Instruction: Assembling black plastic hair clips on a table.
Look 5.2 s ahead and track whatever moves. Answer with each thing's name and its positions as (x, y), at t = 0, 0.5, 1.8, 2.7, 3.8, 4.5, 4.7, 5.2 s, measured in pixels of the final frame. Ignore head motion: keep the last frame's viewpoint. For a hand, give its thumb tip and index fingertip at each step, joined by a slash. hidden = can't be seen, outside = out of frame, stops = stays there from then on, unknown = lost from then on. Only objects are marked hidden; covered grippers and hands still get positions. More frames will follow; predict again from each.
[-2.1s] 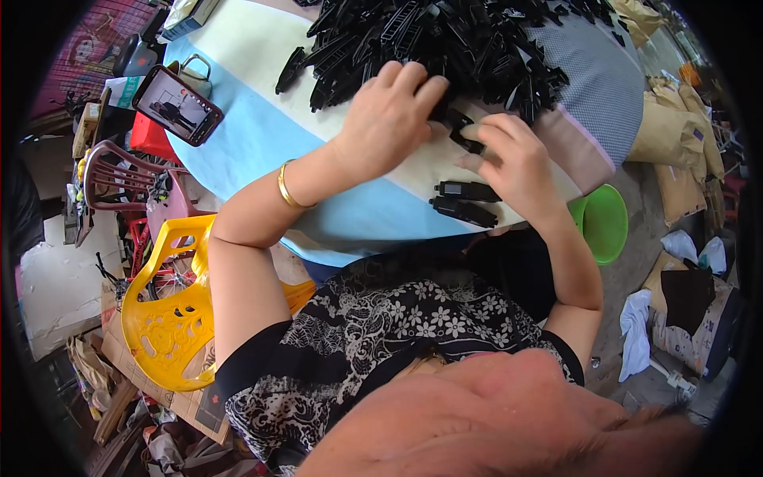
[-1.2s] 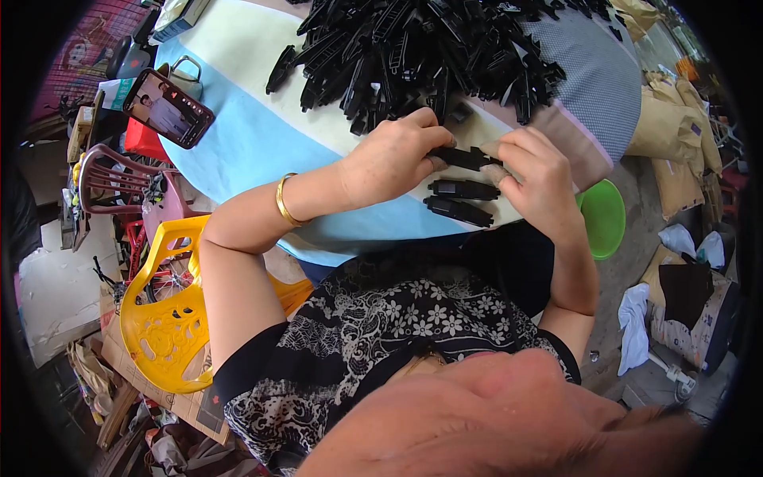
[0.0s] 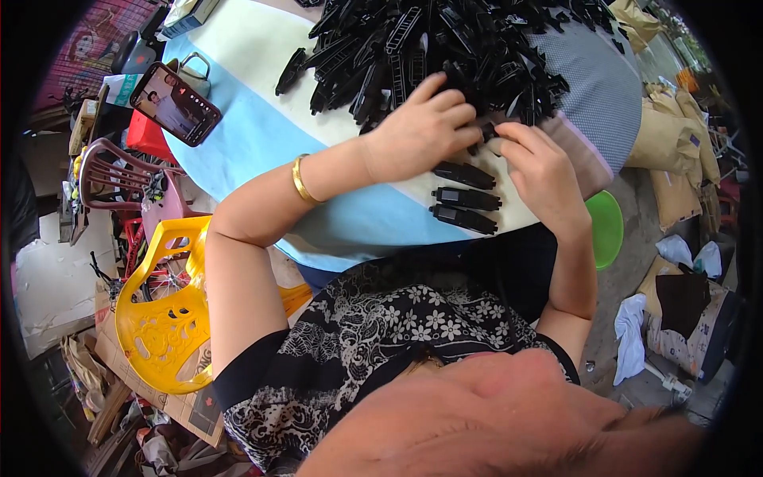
black plastic hair clip: hidden (468, 153) (470, 211) stops
black plastic hair clip: hidden hidden (488, 88) (471, 152) (492, 158) (482, 196) stops
small black clip lever: hidden hidden hidden hidden hidden hidden (551, 109) (549, 124)
left hand: (454, 150)/(470, 135) (440, 158)/(452, 138) (440, 121)/(462, 98) (447, 162)/(454, 142) (463, 163)/(469, 148) (464, 138)/(467, 115) (462, 123)/(472, 99) (470, 174)/(475, 151)
right hand: (510, 163)/(500, 146) (501, 150)/(503, 129) (520, 124)/(509, 98) (519, 165)/(527, 149) (526, 173)/(526, 155) (540, 142)/(538, 128) (556, 121)/(558, 99) (552, 134)/(554, 116)

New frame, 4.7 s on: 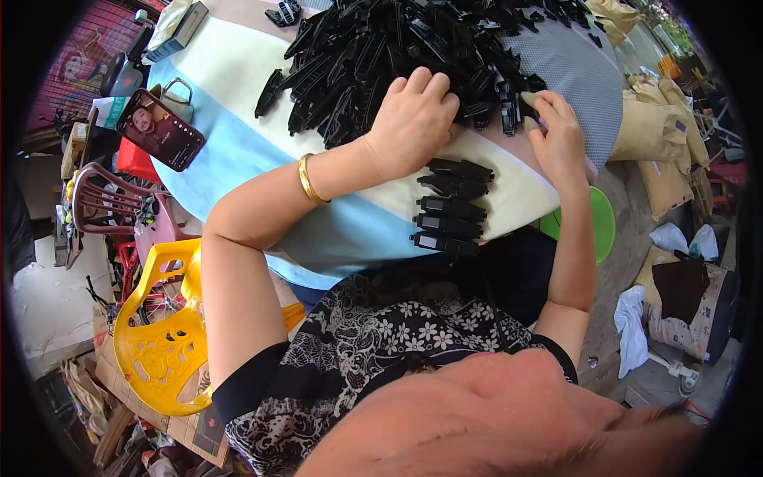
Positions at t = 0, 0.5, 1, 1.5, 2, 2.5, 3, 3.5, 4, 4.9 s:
black plastic hair clip: hidden hidden hidden hidden hidden (465, 145) (481, 154) (480, 152) (481, 177) (448, 190)
small black clip lever: (528, 110) (526, 126) (512, 156) hidden hidden hidden hidden hidden hidden hidden
small black clip lever: hidden hidden hidden hidden (514, 125) (506, 154) (522, 149) (507, 155) hidden hidden
left hand: (438, 132)/(447, 107) (449, 183)/(453, 159) (446, 174)/(448, 154) (447, 182)/(448, 169) (470, 137)/(487, 120) (440, 146)/(465, 118) (457, 159)/(476, 147) (453, 151)/(459, 136) (456, 166)/(456, 158) (458, 167)/(469, 148)
right hand: (534, 122)/(534, 99) (530, 135)/(531, 117) (512, 173)/(520, 160) (496, 182)/(489, 171) (517, 138)/(518, 112) (519, 161)/(514, 141) (524, 165)/(527, 147) (530, 168)/(513, 149) (522, 147)/(518, 133) (543, 128)/(543, 115)

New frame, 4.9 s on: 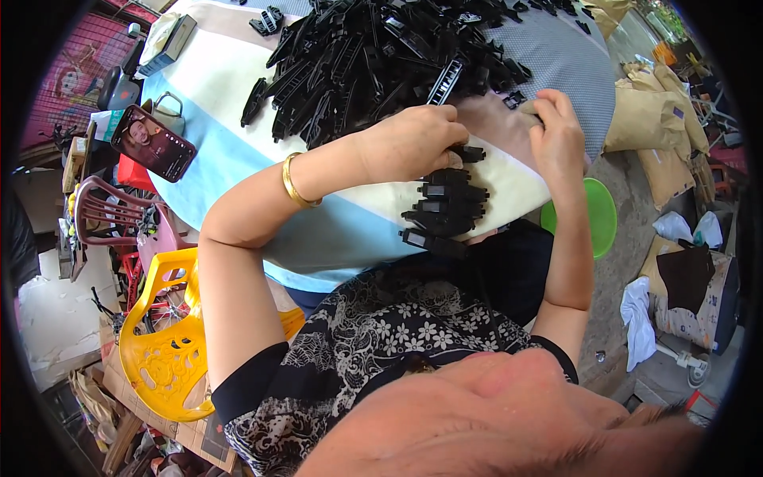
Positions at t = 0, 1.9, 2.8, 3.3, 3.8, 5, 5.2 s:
black plastic hair clip: (463, 154) (455, 173) stops
black plastic hair clip: hidden hidden (466, 145) (465, 145) (465, 170) stops
left hand: (450, 161)/(460, 142) (451, 107)/(454, 63) (447, 150)/(451, 136) (448, 151)/(447, 141) (449, 99)/(466, 81) (462, 144)/(474, 126) (449, 136)/(451, 120)
right hand: (535, 118)/(534, 104) (526, 119)/(515, 96) (516, 150)/(508, 139) (496, 150)/(485, 137) (501, 104)/(490, 89) (513, 140)/(512, 127) (516, 148)/(520, 140)

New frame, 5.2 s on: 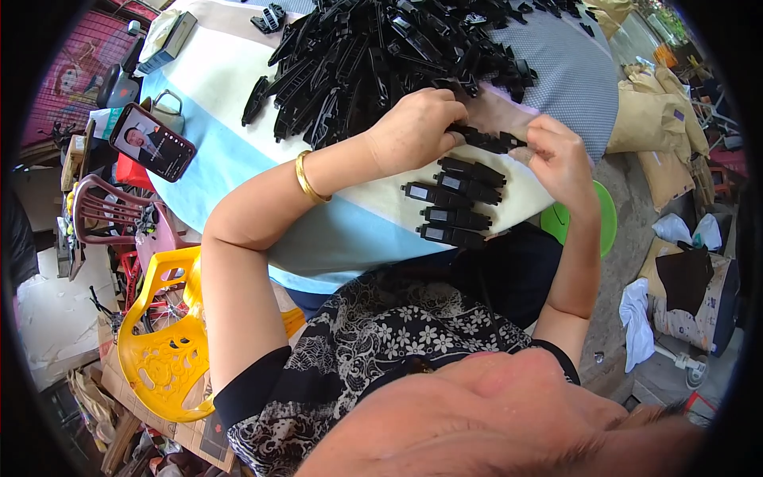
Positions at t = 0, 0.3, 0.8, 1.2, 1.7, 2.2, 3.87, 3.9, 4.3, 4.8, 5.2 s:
black plastic hair clip: (479, 138) (481, 140) (471, 196) stops
black plastic hair clip: hidden hidden hidden hidden (462, 139) (482, 149) (480, 178) stops
black plastic hair clip: hidden hidden hidden hidden hidden hidden (442, 130) (450, 134) (454, 143) (465, 139) (468, 142)
small black clip lever: hidden hidden (512, 83) (529, 101) (500, 105) (499, 148) hidden hidden hidden hidden hidden
small black clip lever: hidden hidden hidden hidden hidden hidden (520, 97) (520, 97) (508, 130) (493, 137) hidden
left hand: (455, 137)/(457, 121) (459, 139)/(462, 127) (431, 80)/(441, 59) (453, 107)/(460, 94) (439, 136)/(452, 116) (469, 151)/(482, 131) (417, 120)/(430, 108) (425, 128)/(438, 112) (441, 154)/(450, 121) (449, 150)/(448, 133) (451, 148)/(454, 133)
right hand: (522, 151)/(527, 144) (514, 154)/(506, 143) (522, 98)/(521, 76) (541, 108)/(539, 95) (515, 121)/(507, 99) (515, 159)/(512, 143) (522, 105)/(520, 84) (521, 107)/(519, 86) (534, 131)/(523, 114) (514, 142)/(505, 131) (496, 143)/(483, 131)

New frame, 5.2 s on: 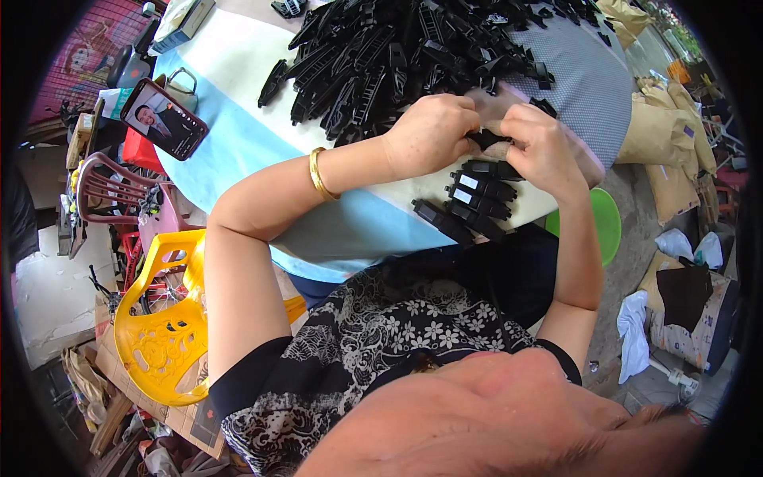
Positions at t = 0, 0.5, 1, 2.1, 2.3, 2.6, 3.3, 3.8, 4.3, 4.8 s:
black plastic hair clip: hidden hidden (473, 117) (481, 169) stops
black plastic hair clip: hidden hidden hidden hidden hidden (466, 121) (479, 144) (481, 135) (490, 125) (487, 146)
small black clip lever: (542, 107) (543, 107) (525, 124) hidden hidden hidden hidden hidden hidden hidden
small black clip lever: hidden hidden hidden hidden hidden (527, 117) (518, 135) (519, 109) (528, 119) (508, 147)
left hand: (466, 144)/(469, 130) (386, 94)/(402, 88) (449, 113)/(465, 96) (447, 73)/(459, 49) (451, 72)/(465, 62) (454, 101)/(479, 105) (458, 145)/(491, 134) (453, 135)/(486, 119) (459, 127)/(474, 109) (464, 146)/(475, 131)
right hand: (510, 143)/(498, 130) (550, 112)/(551, 99) (534, 129)/(536, 117) (508, 96)/(502, 63) (515, 91)/(497, 68) (537, 127)/(523, 104) (527, 151)/(529, 131) (528, 126)/(527, 111) (523, 134)/(541, 127) (510, 156)/(521, 143)

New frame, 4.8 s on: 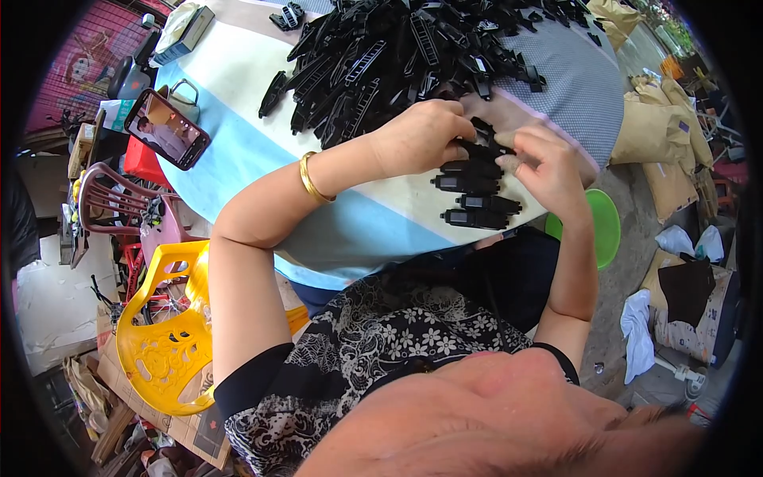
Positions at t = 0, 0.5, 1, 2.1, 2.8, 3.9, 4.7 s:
black plastic hair clip: (479, 149) (478, 152) (450, 199) stops
black plastic hair clip: hidden hidden hidden hidden hidden (440, 147) (446, 171)
small black clip lever: hidden hidden (477, 122) (452, 126) (483, 134) (466, 146) hidden
left hand: (458, 151)/(469, 136) (459, 153)/(464, 139) (376, 150)/(392, 115) (396, 96)/(390, 63) (400, 85)/(410, 64) (418, 156)/(431, 136) (402, 116)/(395, 85)
right hand: (504, 159)/(514, 145) (496, 160)/(496, 149) (476, 136)/(481, 118) (468, 139)/(447, 118) (494, 146)/(489, 128) (469, 158)/(472, 143) (454, 127)/(451, 107)

